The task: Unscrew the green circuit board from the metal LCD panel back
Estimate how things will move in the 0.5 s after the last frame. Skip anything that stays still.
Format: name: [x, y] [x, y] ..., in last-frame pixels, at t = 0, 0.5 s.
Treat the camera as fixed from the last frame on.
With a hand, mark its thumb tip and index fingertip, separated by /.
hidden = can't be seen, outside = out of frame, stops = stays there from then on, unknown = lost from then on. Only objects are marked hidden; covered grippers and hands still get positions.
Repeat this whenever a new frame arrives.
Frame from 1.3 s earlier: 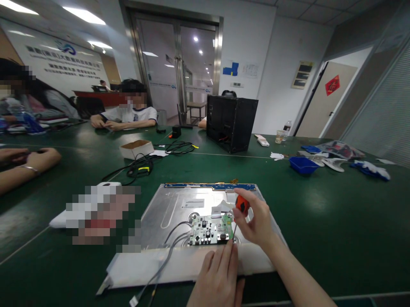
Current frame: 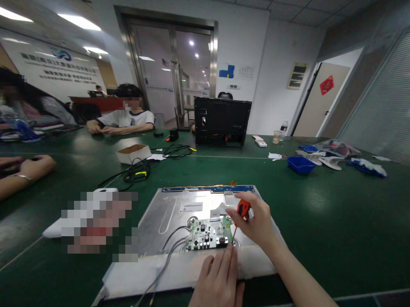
right hand: [230, 208]/[234, 201] [236, 202]/[235, 195]

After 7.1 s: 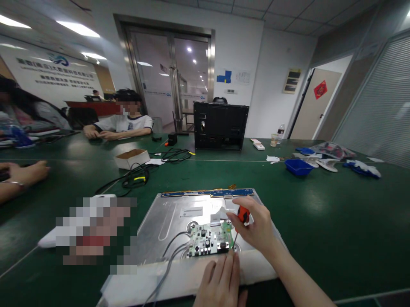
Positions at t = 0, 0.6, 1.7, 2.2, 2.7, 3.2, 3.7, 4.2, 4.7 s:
right hand: [231, 213]/[231, 206] [233, 212]/[235, 199] [241, 213]/[238, 205] [235, 212]/[235, 207] [236, 213]/[241, 209] [239, 211]/[233, 205] [240, 213]/[235, 205] [241, 212]/[237, 205] [235, 212]/[236, 205]

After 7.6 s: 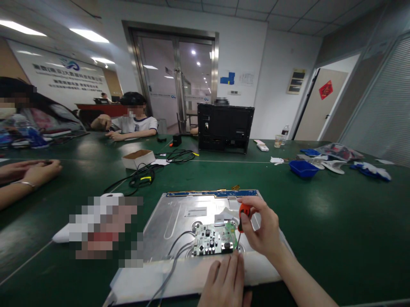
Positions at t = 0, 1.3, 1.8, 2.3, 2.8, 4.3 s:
left hand: [238, 283]/[244, 255] [242, 286]/[246, 257] [240, 284]/[245, 256] [243, 285]/[245, 256] [246, 286]/[243, 258] [247, 285]/[246, 260]
right hand: [244, 214]/[241, 204] [242, 212]/[238, 205] [242, 213]/[243, 205] [246, 213]/[242, 206] [242, 217]/[243, 210] [237, 219]/[240, 207]

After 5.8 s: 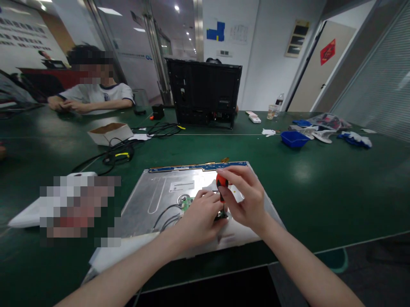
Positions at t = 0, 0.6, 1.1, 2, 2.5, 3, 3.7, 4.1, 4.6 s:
orange and black screwdriver: [222, 186] [228, 181] [227, 181] [231, 181] [234, 185] [226, 183] [228, 183] [231, 184] [225, 182]
right hand: [225, 187]/[217, 175] [226, 184]/[226, 171] [227, 180]/[226, 170] [227, 184]/[231, 169] [223, 183]/[234, 173] [228, 184]/[223, 170] [228, 184]/[222, 172] [223, 186]/[229, 173] [225, 185]/[222, 171]

